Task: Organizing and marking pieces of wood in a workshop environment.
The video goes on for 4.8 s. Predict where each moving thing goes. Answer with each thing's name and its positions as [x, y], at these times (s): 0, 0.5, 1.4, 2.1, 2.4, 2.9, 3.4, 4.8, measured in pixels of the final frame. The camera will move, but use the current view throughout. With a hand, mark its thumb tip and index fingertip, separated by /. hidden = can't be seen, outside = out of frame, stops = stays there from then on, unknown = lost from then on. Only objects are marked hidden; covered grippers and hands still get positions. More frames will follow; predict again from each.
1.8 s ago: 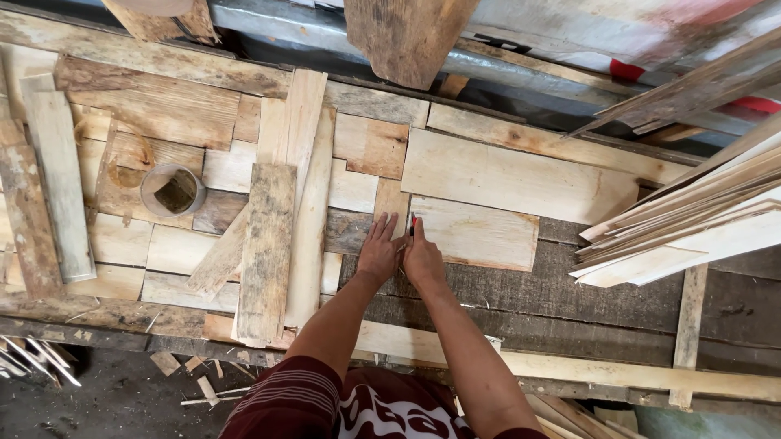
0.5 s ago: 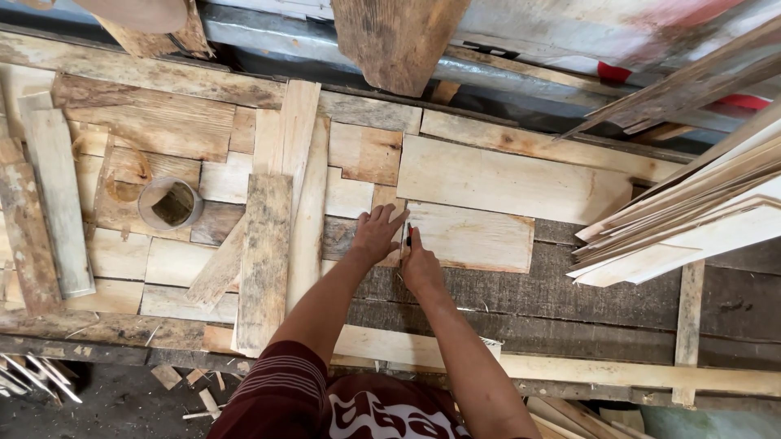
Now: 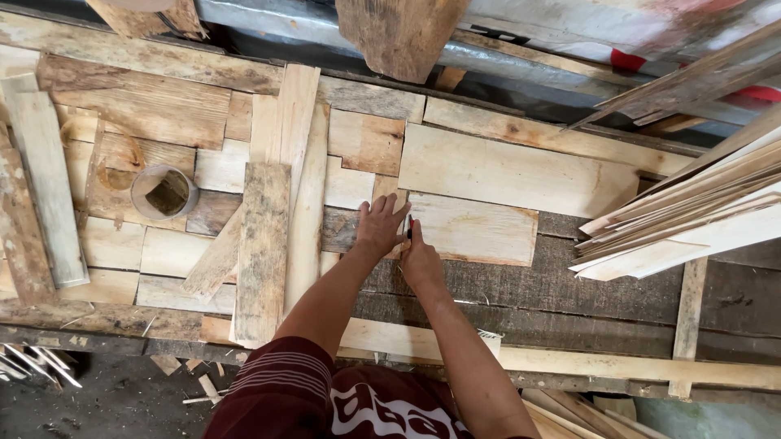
red utility knife: [410, 229] [409, 231] [406, 237] [405, 245] [405, 246] [405, 249] [405, 259] [412, 208]
right hand: [406, 246]/[420, 220] [405, 245]/[420, 222] [405, 258]/[418, 227] [402, 268]/[418, 236] [403, 269]/[418, 236] [402, 272]/[418, 240] [400, 282]/[417, 251] [412, 226]/[424, 197]

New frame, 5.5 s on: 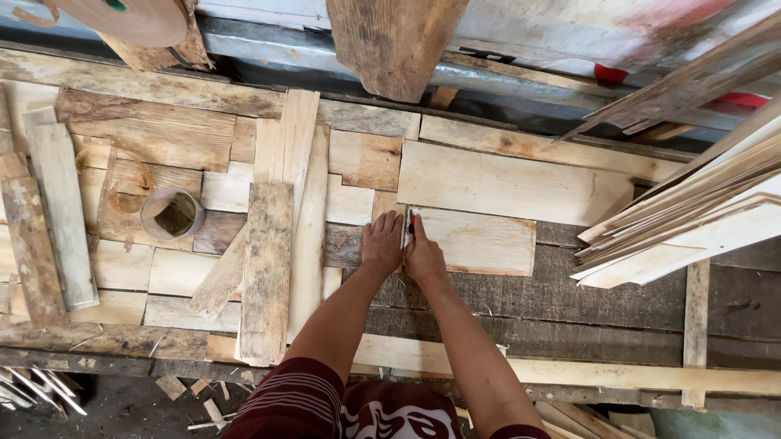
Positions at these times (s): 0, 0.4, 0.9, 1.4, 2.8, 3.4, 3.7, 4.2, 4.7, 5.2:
red utility knife: [411, 223] [411, 224] [411, 223] [411, 223] [411, 229] [410, 233] [410, 237] [408, 241] [409, 244] [409, 250]
right hand: [412, 241]/[421, 213] [412, 241]/[423, 213] [411, 237]/[422, 212] [410, 237]/[423, 214] [409, 249]/[422, 221] [407, 250]/[420, 225] [406, 255]/[420, 228] [405, 256]/[417, 231] [406, 256]/[417, 233] [409, 266]/[418, 240]

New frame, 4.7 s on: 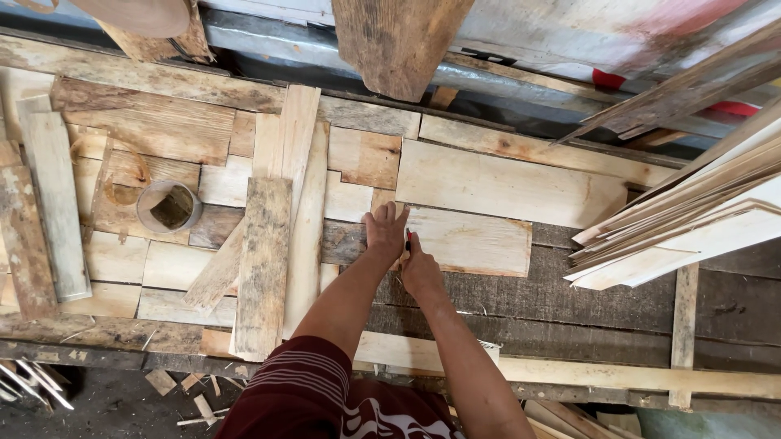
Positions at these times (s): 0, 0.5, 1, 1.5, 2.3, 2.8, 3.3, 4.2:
red utility knife: [408, 241] [407, 247] [407, 254] [406, 260] [409, 275] [412, 238] [411, 238] [405, 256]
right hand: [405, 254]/[416, 231] [407, 264]/[417, 238] [406, 275]/[416, 245] [405, 281]/[417, 251] [408, 299]/[419, 267] [412, 254]/[421, 227] [411, 254]/[420, 227] [402, 274]/[415, 246]

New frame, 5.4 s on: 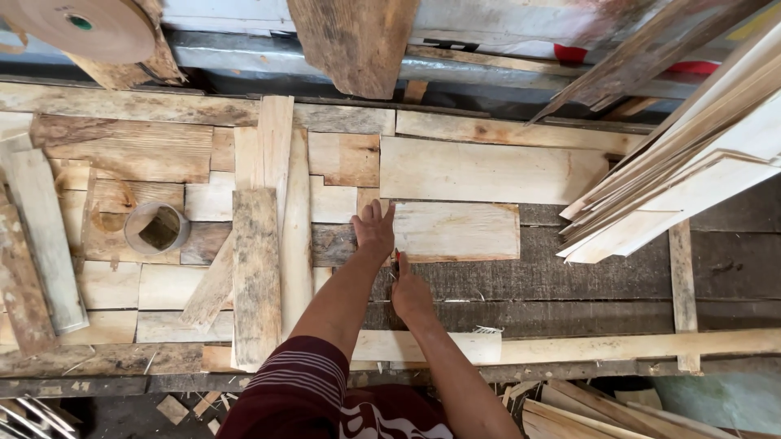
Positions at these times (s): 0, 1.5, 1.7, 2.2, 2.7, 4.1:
left hand: [383, 233]/[389, 202] [400, 249]/[410, 231] [397, 250]/[410, 231] [396, 247]/[410, 229] stops
right hand: [394, 283]/[407, 253] [406, 288]/[418, 258] [405, 289]/[417, 258] [403, 290]/[417, 259] [404, 296]/[416, 265] [404, 283]/[417, 252]

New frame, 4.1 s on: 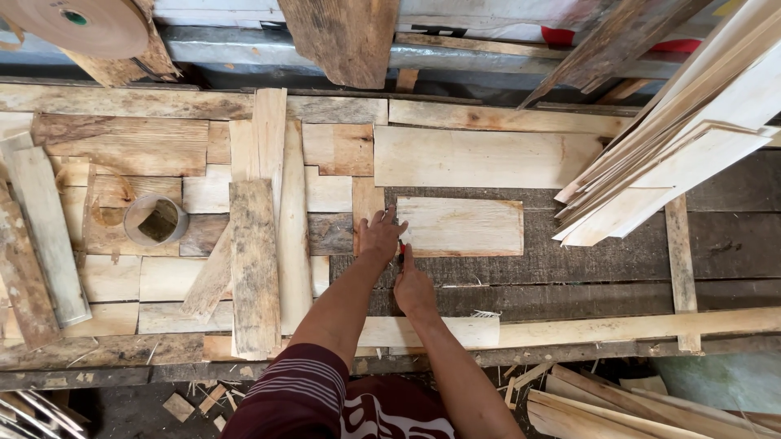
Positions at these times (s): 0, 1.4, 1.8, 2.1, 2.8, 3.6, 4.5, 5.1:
red utility knife: [402, 252] [403, 265] [405, 264] [403, 264] [403, 263] [408, 225] [404, 218] [406, 231]
left hand: [387, 240]/[406, 223] [389, 246]/[407, 223] [387, 243]/[407, 222] [385, 242]/[407, 222] [386, 243]/[405, 222] [381, 233]/[393, 213] [390, 211]/[402, 199] [387, 216]/[404, 209]
right hand: [401, 275]/[412, 244] [403, 288]/[413, 255] [405, 287]/[414, 255] [401, 288]/[414, 256] [404, 277]/[408, 250] [410, 244]/[417, 213] [405, 234]/[414, 206] [407, 250]/[417, 219]

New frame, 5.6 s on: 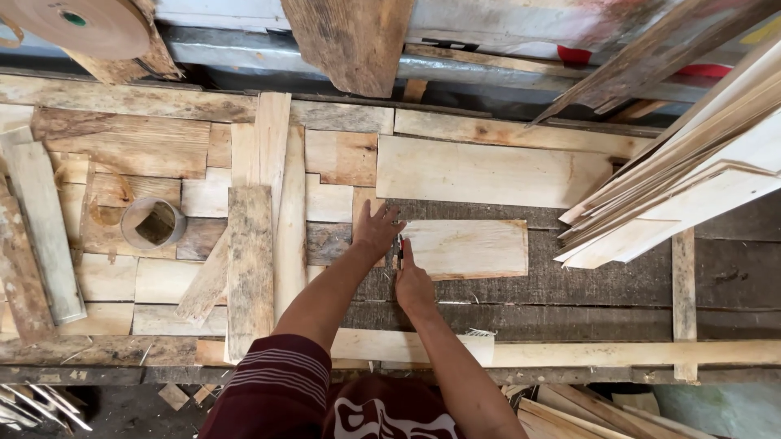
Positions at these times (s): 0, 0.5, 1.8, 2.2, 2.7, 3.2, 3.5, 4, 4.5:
red utility knife: [402, 250] [403, 267] [401, 247] [417, 258] [445, 248] [453, 253] stops
left hand: [389, 237]/[403, 220] [385, 239]/[403, 228] [388, 235]/[400, 224] [382, 231]/[401, 214] [385, 244]/[387, 225] [378, 242]/[385, 237] [375, 243]/[388, 233] [377, 234]/[381, 223] [368, 266]/[371, 259]
right hand: [400, 271]/[411, 239] [406, 287]/[413, 255] [405, 264]/[409, 236] [416, 271]/[419, 267] [417, 251]/[419, 235] [401, 258]/[404, 229] [407, 253]/[411, 227] [394, 268]/[394, 246] [394, 273]/[390, 269]

